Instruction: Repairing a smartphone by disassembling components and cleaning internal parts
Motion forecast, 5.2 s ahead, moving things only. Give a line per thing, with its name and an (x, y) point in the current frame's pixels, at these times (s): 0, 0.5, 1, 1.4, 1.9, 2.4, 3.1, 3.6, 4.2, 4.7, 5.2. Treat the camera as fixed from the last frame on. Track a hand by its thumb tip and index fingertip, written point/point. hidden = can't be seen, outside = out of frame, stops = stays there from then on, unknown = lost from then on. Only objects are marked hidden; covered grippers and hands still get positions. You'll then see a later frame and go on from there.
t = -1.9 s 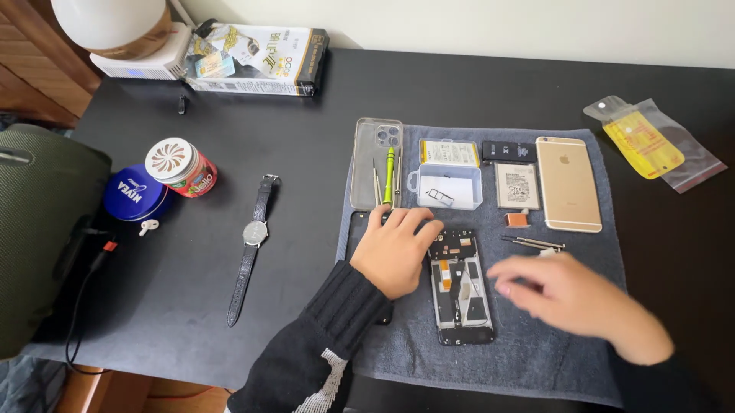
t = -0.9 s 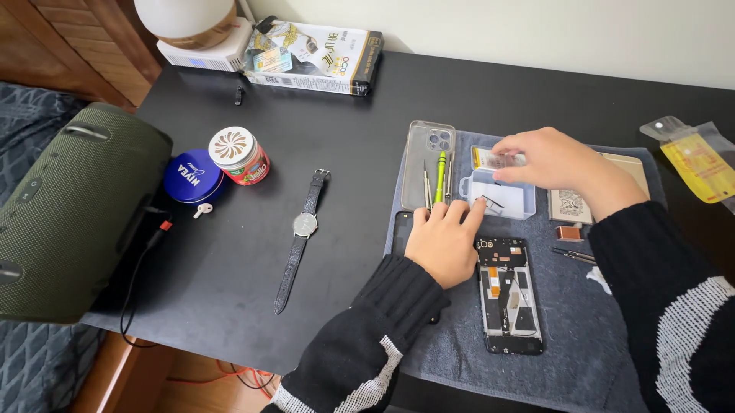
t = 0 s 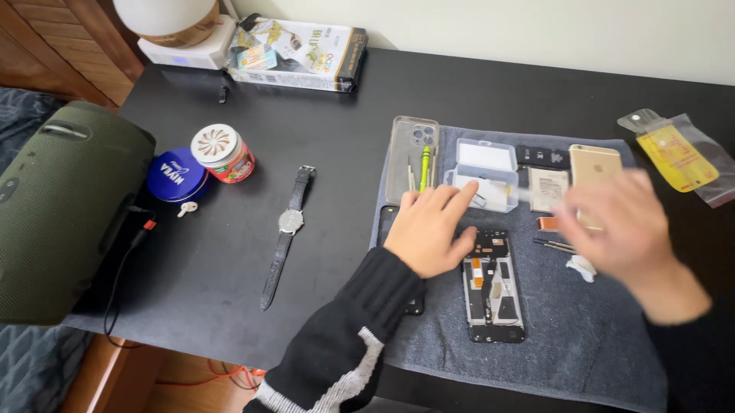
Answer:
white battery with yellow edges: (531, 197) (522, 268) (509, 283) (504, 295) (499, 301) (504, 300) (509, 302) (509, 302) (509, 302) hidden hidden
dark OPPO back cover: (389, 229) (389, 229) (389, 229) (389, 229) (389, 229) (389, 229) (389, 229) (400, 298) (496, 299) (497, 302) (486, 296)
crumpled white wipe: (581, 267) (581, 267) (581, 267) (581, 267) (581, 267) (581, 267) (590, 261) (596, 256) (606, 253) stops
left hand: (471, 228)/(474, 187) (481, 255)/(499, 254) (481, 262)/(492, 255) (480, 268)/(484, 265) (472, 285)/(476, 276) (473, 266)/(459, 266) (421, 248)/(412, 246) (428, 256)/(429, 250) (508, 285)/(518, 278) (477, 284)/(491, 262) (474, 270)/(456, 232)
right hand: (559, 200)/(565, 208) (535, 313)/(533, 280) (519, 277)/(511, 254) (514, 289)/(504, 268) (510, 295)/(498, 277) (515, 281)/(505, 265) (551, 249)/(549, 245) (595, 259)/(610, 257) (531, 278)/(520, 225) (515, 271)/(510, 234) (508, 276)/(501, 245)

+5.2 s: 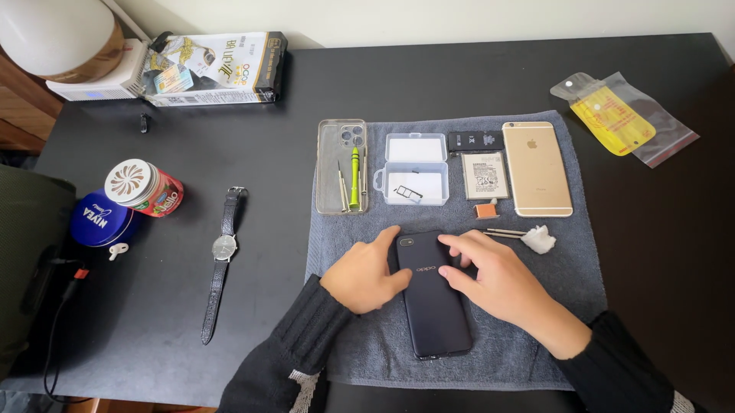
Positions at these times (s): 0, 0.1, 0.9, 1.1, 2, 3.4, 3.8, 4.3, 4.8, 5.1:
black smartphone body: (434, 296) (434, 296) (428, 298) (429, 298) (430, 297) (439, 280) (444, 268) (454, 279) (450, 286) (449, 285)
dark OPPO back cover: (434, 295) (434, 294) (428, 295) (429, 295) (430, 295) (439, 283) (444, 271) (454, 291) (457, 310) (455, 309)
left hand: (410, 274)/(396, 234) (412, 270)/(395, 236) (409, 260)/(400, 243) (409, 261)/(411, 235) (415, 244)/(417, 263) (416, 285)/(412, 270) (422, 269)/(420, 262) (437, 294)/(438, 262) (453, 326)/(448, 305) (450, 328)/(448, 301)
right hand: (452, 272)/(441, 241) (451, 278)/(441, 245) (441, 368)/(417, 322) (441, 367)/(418, 321) (433, 366)/(420, 339) (463, 305)/(475, 287) (473, 278)/(484, 275) (486, 303)/(490, 280) (474, 327)/(472, 307) (466, 326)/(466, 297)

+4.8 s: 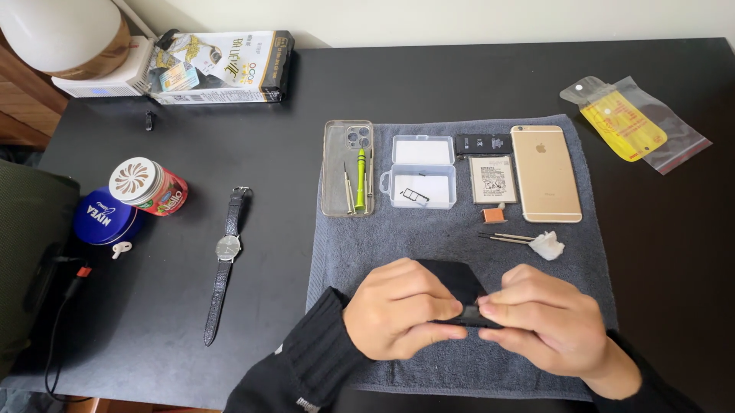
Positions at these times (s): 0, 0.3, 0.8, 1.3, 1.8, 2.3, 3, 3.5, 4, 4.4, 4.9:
black smartphone body: (462, 294) (460, 293) (458, 294) (460, 298) (440, 286) (439, 272) (456, 287) (431, 270) (434, 274) stops
dark OPPO back cover: (469, 319) (466, 319) (466, 317) (469, 322) (440, 287) (439, 273) (456, 288) (431, 271) stops
left hand: (463, 335)/(458, 313) (460, 336)/(458, 308) (449, 331)/(439, 314) (463, 336)/(459, 312) (433, 296)/(430, 279) (402, 269)/(399, 248) (453, 289)/(442, 280) (401, 283)/(396, 261) (410, 320)/(421, 246) (410, 315)/(418, 251) (410, 310)/(420, 252)
right hand: (483, 335)/(482, 315) (475, 334)/(475, 305) (462, 300)/(455, 285) (480, 338)/(460, 301) (467, 298)/(472, 292) (465, 295)/(479, 288) (462, 298)/(475, 295) (473, 278)/(469, 251) (470, 277)/(463, 242) (442, 193)/(441, 197) (418, 203)/(429, 198)

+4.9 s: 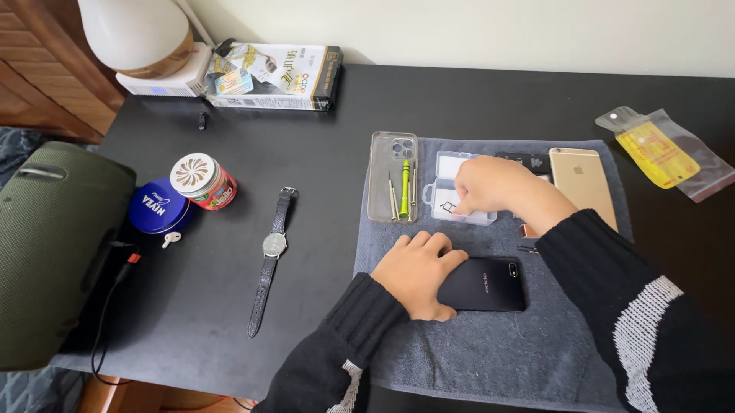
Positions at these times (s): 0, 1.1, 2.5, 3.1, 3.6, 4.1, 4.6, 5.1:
black smartphone body: (477, 283) (480, 263) (489, 275) (484, 274) (481, 273) (482, 272) (487, 286) (490, 288)
dark OPPO back cover: (477, 283) (480, 263) (489, 275) (484, 274) (481, 273) (482, 272) (487, 285) (490, 288)
black SIM card tray: (451, 209) (530, 203) (555, 264) (546, 265) (537, 266) hidden hidden hidden
left hand: (451, 315)/(461, 260) (438, 278)/(446, 266) (449, 284)/(468, 271) (450, 284)/(469, 270) (450, 282)/(468, 269) (449, 281)/(468, 269) (444, 294)/(468, 273) (451, 312)/(479, 259)
right hand: (459, 214)/(469, 209) (540, 209)/(539, 222) (562, 264)/(552, 257) (554, 266)/(550, 264) (545, 266)/(539, 269) (536, 274)/(525, 263) (523, 309)/(517, 289) (533, 323)/(514, 271)

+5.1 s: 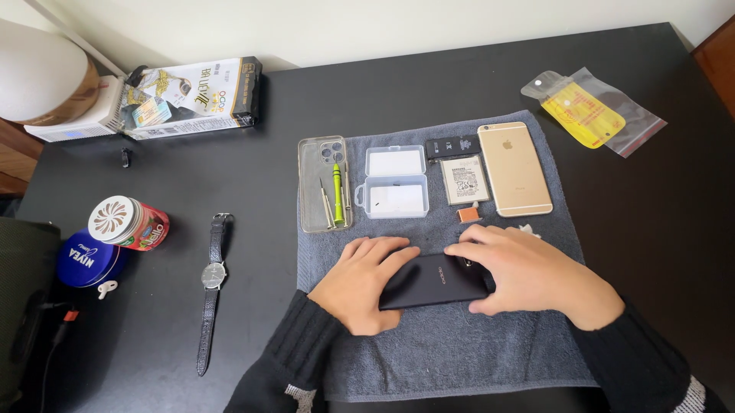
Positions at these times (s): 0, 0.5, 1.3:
left hand: (394, 313)/(416, 254) (383, 257)/(379, 238) (367, 253)/(360, 257)
right hand: (475, 310)/(453, 260) (486, 238)/(488, 233) (489, 257)/(516, 265)

